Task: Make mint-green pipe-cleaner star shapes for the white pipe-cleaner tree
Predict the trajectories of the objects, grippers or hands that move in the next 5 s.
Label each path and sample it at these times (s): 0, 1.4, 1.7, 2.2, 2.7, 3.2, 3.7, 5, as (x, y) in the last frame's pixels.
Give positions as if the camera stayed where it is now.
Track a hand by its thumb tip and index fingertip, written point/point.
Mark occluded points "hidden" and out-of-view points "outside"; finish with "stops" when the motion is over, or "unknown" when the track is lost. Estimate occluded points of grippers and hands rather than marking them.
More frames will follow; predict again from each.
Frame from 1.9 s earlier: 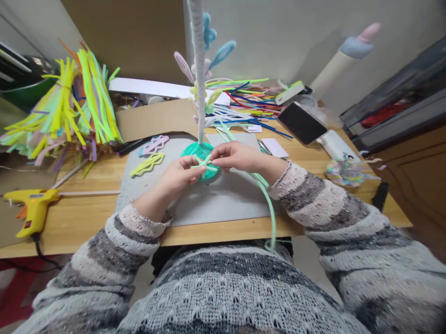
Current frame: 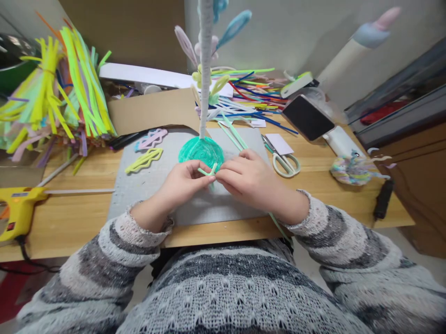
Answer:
mint-green pipe-cleaner star with long tail: (210, 174) (216, 181) (215, 180) (217, 179) (215, 176) (217, 178) (216, 175) (219, 179)
left hand: (219, 180)/(210, 176) (221, 186)/(215, 181) (222, 184)/(212, 178) (225, 185)/(214, 179) (221, 178)/(214, 176) (222, 179)/(218, 176) (221, 175)/(214, 173) (224, 180)/(218, 182)

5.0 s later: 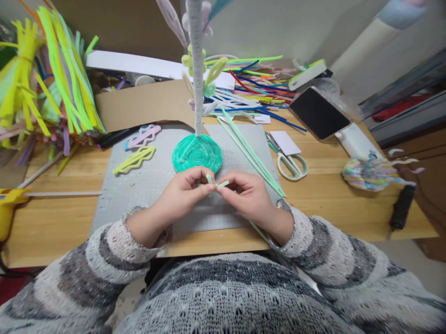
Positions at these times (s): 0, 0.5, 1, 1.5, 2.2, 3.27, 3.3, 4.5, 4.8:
mint-green pipe-cleaner star with long tail: (214, 184) (213, 178) (209, 174) (209, 176) (207, 177) (209, 178) (209, 178) (210, 180) (210, 181)
left hand: (220, 186)/(213, 188) (220, 184)/(213, 179) (216, 179)/(209, 174) (214, 181)/(208, 177) (212, 181)/(203, 180) (214, 182)/(203, 182) (214, 182)/(203, 182) (216, 186)/(204, 183) (216, 188)/(204, 185)
right hand: (216, 188)/(217, 191) (216, 182)/(220, 183) (214, 184)/(220, 187) (218, 194)/(214, 196) (219, 179)/(213, 183) (213, 183)/(213, 182) (213, 184)/(213, 183) (215, 184)/(214, 185) (214, 184)/(217, 188)

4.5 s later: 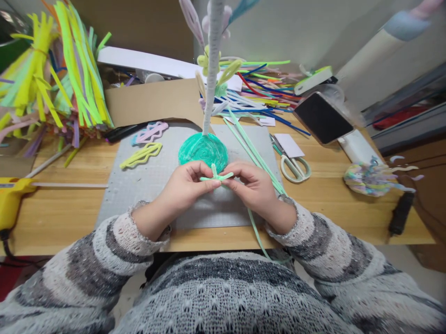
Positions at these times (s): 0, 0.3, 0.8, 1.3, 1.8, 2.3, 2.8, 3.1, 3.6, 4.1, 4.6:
left hand: (223, 183)/(211, 180) (223, 185)/(210, 182) (225, 187)/(213, 186) (223, 182)/(210, 177) (224, 182)/(216, 177) (222, 178)/(219, 173) (221, 177)/(216, 173) (223, 181)/(216, 174) (220, 180)/(216, 177) (220, 175)/(214, 176) (224, 178)/(217, 173)
right hand: (222, 181)/(221, 182) (221, 181)/(223, 185) (221, 182)/(229, 186) (223, 178)/(225, 180) (220, 178)/(223, 181) (224, 181)/(221, 178) (219, 180)/(223, 176) (220, 182)/(222, 178) (221, 182)/(221, 181) (222, 179)/(224, 180) (221, 176)/(225, 178)

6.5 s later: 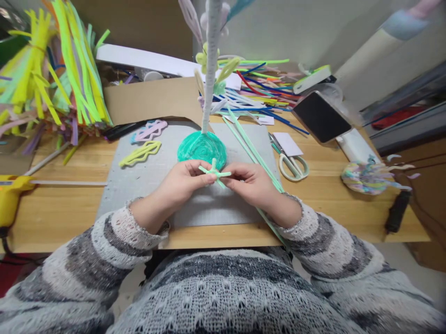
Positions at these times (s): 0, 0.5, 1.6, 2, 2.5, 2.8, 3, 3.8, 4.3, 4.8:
right hand: (220, 179)/(218, 183) (223, 176)/(218, 174) (217, 179)/(219, 179) (219, 176)/(222, 176) (218, 177)/(221, 179) (218, 177)/(222, 176) (218, 178)/(221, 177) (220, 176)/(220, 179) (226, 182)/(220, 185) (226, 178)/(218, 178)

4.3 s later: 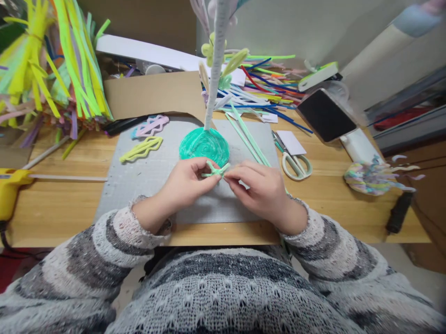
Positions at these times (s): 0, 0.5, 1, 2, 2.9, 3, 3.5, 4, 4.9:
left hand: (224, 178)/(220, 177) (223, 178)/(216, 175) (224, 182)/(212, 177) (223, 173)/(216, 170) (224, 170)/(216, 166) (223, 169)/(215, 165) (219, 177)/(218, 176) (224, 179)/(215, 177) (224, 173)/(215, 172)
right hand: (229, 180)/(223, 182) (229, 175)/(221, 176) (224, 176)/(228, 183) (221, 176)/(224, 175) (226, 169)/(229, 171) (225, 170)/(228, 173) (224, 183)/(221, 188) (224, 179)/(225, 175) (223, 171)/(224, 173)

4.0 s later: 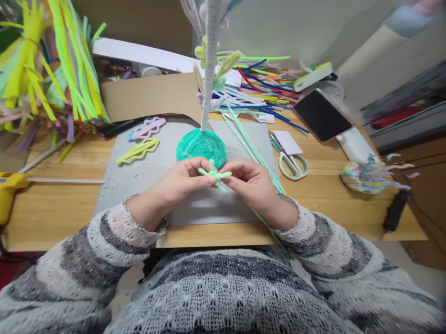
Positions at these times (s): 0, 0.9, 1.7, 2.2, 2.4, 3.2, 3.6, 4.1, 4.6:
left hand: (219, 180)/(211, 178) (220, 173)/(211, 173) (221, 176)/(214, 169) (216, 172)/(207, 170) (213, 179)/(210, 180) (220, 179)/(211, 178) (223, 179)/(214, 175) (218, 172)/(214, 171) (221, 175)/(214, 171)
right hand: (220, 180)/(221, 176) (219, 171)/(220, 174) (219, 172)/(221, 172) (219, 180)/(215, 184) (222, 185)/(218, 189) (217, 181)/(222, 179) (218, 175)/(223, 176) (223, 174)/(221, 172) (218, 173)/(222, 173)

